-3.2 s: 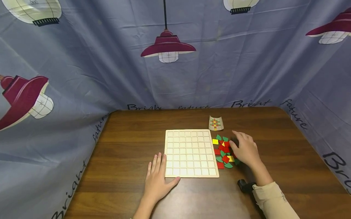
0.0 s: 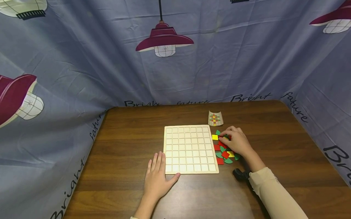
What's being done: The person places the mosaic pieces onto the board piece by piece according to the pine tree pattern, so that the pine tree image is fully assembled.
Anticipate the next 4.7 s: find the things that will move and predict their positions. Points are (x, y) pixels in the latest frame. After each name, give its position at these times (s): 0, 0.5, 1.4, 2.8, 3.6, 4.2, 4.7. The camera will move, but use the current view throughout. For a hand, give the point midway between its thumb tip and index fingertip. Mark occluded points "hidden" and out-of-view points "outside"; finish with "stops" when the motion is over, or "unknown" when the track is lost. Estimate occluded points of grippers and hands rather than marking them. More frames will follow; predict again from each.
red triangle mosaic piece: hidden (221, 138) (221, 137) (221, 136) (211, 125) (191, 125) (188, 124)
right hand: (224, 138) (224, 139) (223, 137) (223, 138) (211, 128) (191, 127) (188, 126)

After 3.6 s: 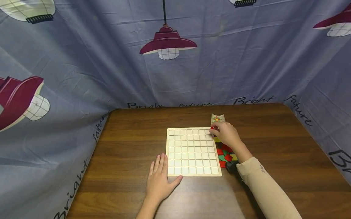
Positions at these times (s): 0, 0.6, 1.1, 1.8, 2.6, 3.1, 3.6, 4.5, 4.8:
red triangle mosaic piece: (214, 128) (194, 127) (191, 126) (190, 129) stops
right hand: (213, 130) (193, 129) (191, 128) (189, 132) (189, 132) (191, 134) (192, 133) (231, 133) (232, 136)

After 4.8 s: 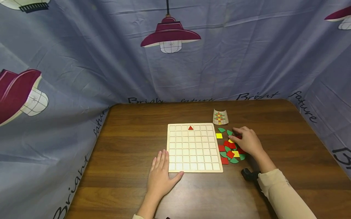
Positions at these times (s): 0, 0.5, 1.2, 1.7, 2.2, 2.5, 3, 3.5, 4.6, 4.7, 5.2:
green quarter-circle mosaic piece: (229, 133) (229, 132) (230, 130) (229, 130) (209, 125) (196, 127) (186, 131) (186, 132) stops
right hand: (235, 133) (234, 134) (234, 132) (232, 132) (213, 126) (199, 129) (188, 134) stops

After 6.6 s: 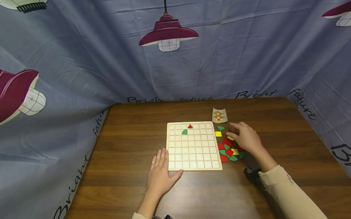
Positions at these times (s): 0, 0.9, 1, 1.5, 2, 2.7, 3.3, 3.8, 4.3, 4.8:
right hand: (232, 129) (241, 137) (241, 136) (241, 137) (242, 137) (242, 137) (242, 137) stops

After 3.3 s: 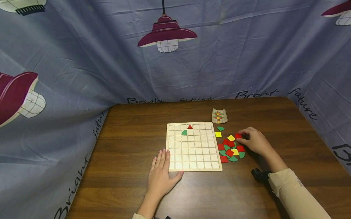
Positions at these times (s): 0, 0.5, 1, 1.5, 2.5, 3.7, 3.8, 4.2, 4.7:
red square mosaic piece: (238, 136) (238, 136) (238, 136) (237, 134) (236, 131) (215, 122) (210, 122) (194, 122) (189, 124)
wooden grid board: (192, 146) (192, 146) (192, 143) (192, 141) hidden (191, 138) stops
right hand: (242, 137) (242, 137) (241, 137) (241, 135) (240, 132) (218, 122) (213, 122) (197, 121) (192, 123)

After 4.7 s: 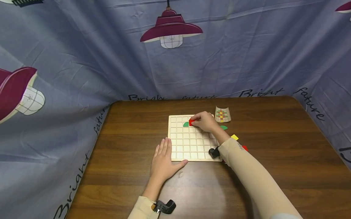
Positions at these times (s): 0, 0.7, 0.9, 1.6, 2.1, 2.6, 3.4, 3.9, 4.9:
pine tree pattern paper: (223, 114) (223, 114) (223, 114) (223, 114) (223, 114) (222, 114) (222, 113) (221, 107) (222, 108)
right hand: (195, 122) (194, 124) (194, 125) (195, 124) (203, 124) (230, 115) (233, 116) (232, 110) (235, 109)

